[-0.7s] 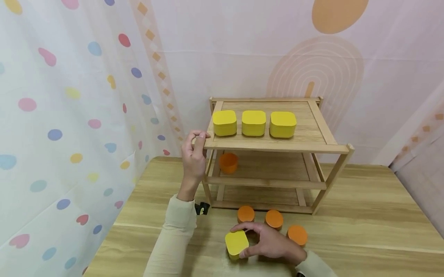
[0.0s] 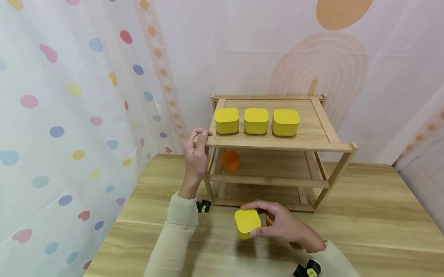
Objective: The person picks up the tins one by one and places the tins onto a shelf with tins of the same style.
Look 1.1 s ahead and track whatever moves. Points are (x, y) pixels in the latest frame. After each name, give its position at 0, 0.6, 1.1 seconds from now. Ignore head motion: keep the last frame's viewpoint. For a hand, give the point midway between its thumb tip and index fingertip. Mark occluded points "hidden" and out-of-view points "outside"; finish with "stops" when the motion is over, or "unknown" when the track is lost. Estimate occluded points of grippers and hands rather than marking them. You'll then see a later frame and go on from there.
yellow square tin: (248, 223) (256, 205) (268, 188)
right hand: (236, 219) (245, 201) (256, 185)

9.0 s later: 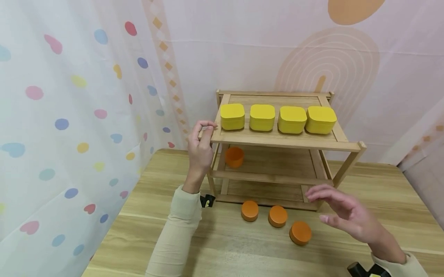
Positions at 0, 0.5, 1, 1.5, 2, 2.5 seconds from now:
right hand: (304, 208) (300, 216) (297, 225) (294, 227) (291, 230) (291, 236)

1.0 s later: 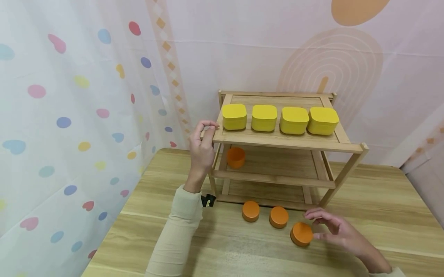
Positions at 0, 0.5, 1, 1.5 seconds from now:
right hand: (299, 226) (295, 228) (291, 230) (292, 237)

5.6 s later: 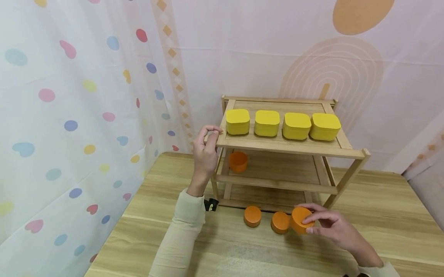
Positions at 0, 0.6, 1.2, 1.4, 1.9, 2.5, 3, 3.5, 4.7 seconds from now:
orange round tin: (302, 220) (291, 211) (283, 198) (278, 195) (271, 185) (264, 174) (262, 168) stops
right hand: (294, 225) (284, 216) (276, 205) (272, 202) (263, 193) (255, 180) (252, 174) stops

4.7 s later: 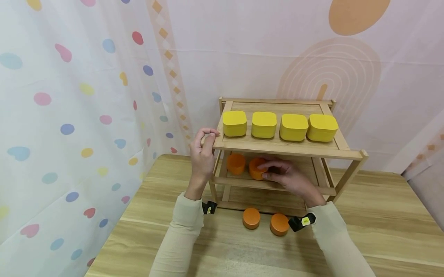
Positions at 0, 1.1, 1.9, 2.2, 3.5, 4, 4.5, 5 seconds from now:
right hand: (251, 172) (266, 188) (272, 215) (273, 218) (271, 224) (270, 230) stops

